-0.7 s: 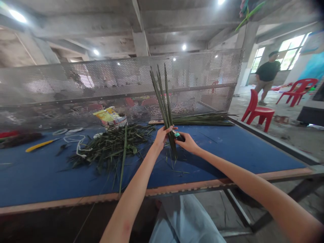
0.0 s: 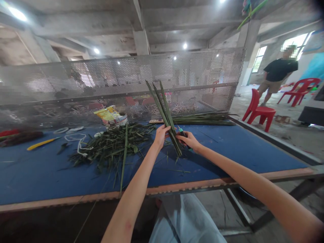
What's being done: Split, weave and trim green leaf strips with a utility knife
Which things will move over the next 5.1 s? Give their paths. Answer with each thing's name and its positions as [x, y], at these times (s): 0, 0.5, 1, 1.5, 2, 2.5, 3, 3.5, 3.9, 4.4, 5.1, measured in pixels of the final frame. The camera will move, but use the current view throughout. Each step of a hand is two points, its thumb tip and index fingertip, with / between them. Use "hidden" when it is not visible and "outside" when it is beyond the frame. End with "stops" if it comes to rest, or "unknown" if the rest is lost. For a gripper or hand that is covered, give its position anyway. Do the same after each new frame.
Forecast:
green and black utility knife: [183, 135] [185, 136] [184, 135] [183, 139] [184, 141] [187, 140] [190, 137] [190, 138] [190, 143] [191, 140] [183, 133]
bundle of long green leaf strips: [167, 119] [166, 116] [167, 118] [162, 105] [163, 101] [164, 101] [166, 98] [167, 96] [167, 97] [168, 96] [172, 97]
right hand: [176, 136]/[178, 138] [178, 134]/[183, 139] [177, 134]/[184, 139] [177, 133]/[181, 140] [179, 131]/[181, 142] [178, 127]/[181, 139] [175, 125]/[181, 135] [177, 126]/[181, 135] [175, 132]/[184, 142] [175, 132]/[184, 141] [177, 136]/[181, 138]

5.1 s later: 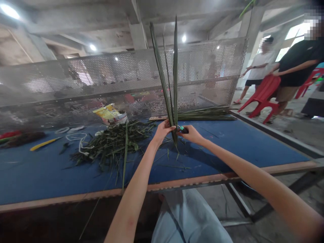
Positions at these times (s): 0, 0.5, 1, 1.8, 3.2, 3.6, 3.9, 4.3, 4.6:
bundle of long green leaf strips: [171, 93] [174, 104] [173, 104] [175, 101] [179, 98] [174, 94] [175, 94] [174, 92] [174, 89]
right hand: [177, 132]/[181, 135] [179, 130]/[180, 131] [179, 130]/[180, 133] [179, 132]/[178, 132] [182, 131]/[181, 129] [181, 131]/[178, 129] [181, 131]/[178, 129] [181, 132]/[178, 130] [181, 133]/[178, 132]

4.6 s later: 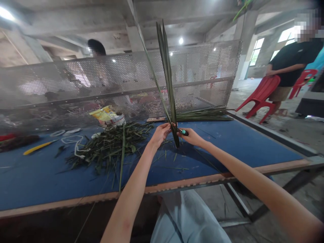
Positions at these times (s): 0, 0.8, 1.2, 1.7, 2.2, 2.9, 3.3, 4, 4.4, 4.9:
green and black utility knife: [183, 132] [186, 130] [184, 133] [186, 131] [184, 134] [183, 137] [181, 139] [178, 148] [179, 153] [181, 153]
bundle of long green leaf strips: [170, 91] [174, 122] [168, 119] [161, 111] [161, 98] [161, 90] [162, 89] [162, 90] [165, 94] [176, 118]
left hand: [173, 125]/[175, 125] [177, 129]/[177, 127] [171, 125]/[173, 124] [165, 120]/[169, 119] [167, 120]/[170, 119] [166, 122]/[170, 120] [167, 122]/[171, 121] [166, 123]/[170, 120] [172, 126]/[175, 124] [172, 127]/[173, 131]
right hand: [178, 134]/[175, 134] [179, 132]/[182, 133] [177, 136]/[176, 133] [177, 131]/[181, 132] [179, 132]/[183, 138] [179, 138]/[184, 141] [179, 140]/[184, 142] [181, 152]/[182, 154] [183, 157]/[181, 159] [181, 155]/[186, 156]

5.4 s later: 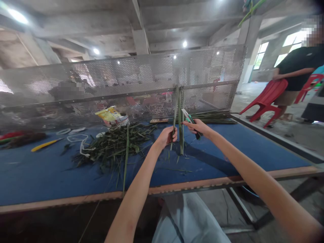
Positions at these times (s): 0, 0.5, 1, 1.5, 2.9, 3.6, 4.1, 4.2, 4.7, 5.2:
green and black utility knife: [190, 122] [202, 121] [197, 124] [186, 137] [195, 127] [193, 129] [194, 129] [194, 129] [194, 129] [187, 128]
single long green leaf strip: [175, 120] [190, 124] [195, 120] [202, 118] [167, 162] [169, 162] [168, 166] [168, 166] [167, 166] [165, 156]
left hand: [175, 127]/[177, 131] [178, 128]/[180, 130] [177, 125]/[178, 124] [159, 118]/[159, 126] [184, 127]/[179, 140] [183, 128]/[181, 141] [185, 132]/[186, 135] [185, 132]/[186, 134] [184, 131]/[185, 135] [176, 126]/[177, 129]
right hand: [184, 123]/[187, 127] [194, 117]/[197, 123] [190, 121]/[190, 126] [186, 137]/[184, 135] [186, 125]/[190, 132] [183, 131]/[192, 134] [185, 130]/[190, 132] [184, 130]/[188, 133] [184, 129]/[187, 131] [184, 129]/[185, 130]

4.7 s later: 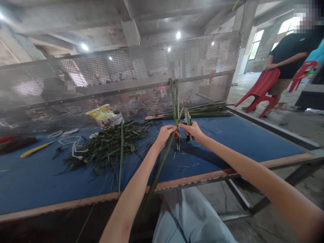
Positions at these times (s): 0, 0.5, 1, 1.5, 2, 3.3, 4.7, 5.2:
green and black utility knife: [189, 124] [181, 123] [179, 126] [178, 126] [178, 126] [176, 128] [178, 125] [178, 125]
single long green leaf strip: [162, 163] [160, 154] [153, 164] [153, 165] [153, 164] [157, 162] [154, 163] [154, 163]
left hand: [178, 127]/[179, 131] [170, 121]/[171, 125] stops
right hand: [179, 124]/[181, 126] [178, 124]/[180, 126] [178, 128]/[180, 126] [176, 129]/[179, 127] [176, 129]/[178, 128] [174, 130]/[178, 128] [176, 128]/[179, 125] [176, 127]/[180, 125]

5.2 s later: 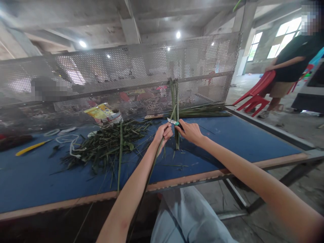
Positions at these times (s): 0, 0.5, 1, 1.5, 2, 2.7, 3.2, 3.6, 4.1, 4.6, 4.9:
green and black utility knife: [178, 124] [179, 123] [180, 122] [178, 123] [177, 126] [178, 124] [179, 123] [180, 121] [182, 119] stops
single long green leaf strip: [153, 163] [154, 162] [155, 162] [159, 161] [160, 161] [155, 161] [155, 161] [156, 161] [156, 162] [155, 164] [155, 165]
right hand: [176, 127]/[180, 125] [177, 126]/[181, 123] [178, 124]/[182, 122] [177, 126]/[180, 123] [176, 129]/[179, 126] [176, 128]/[179, 124] [177, 126]/[180, 122] [179, 124]/[182, 120] [181, 122]/[184, 119] stops

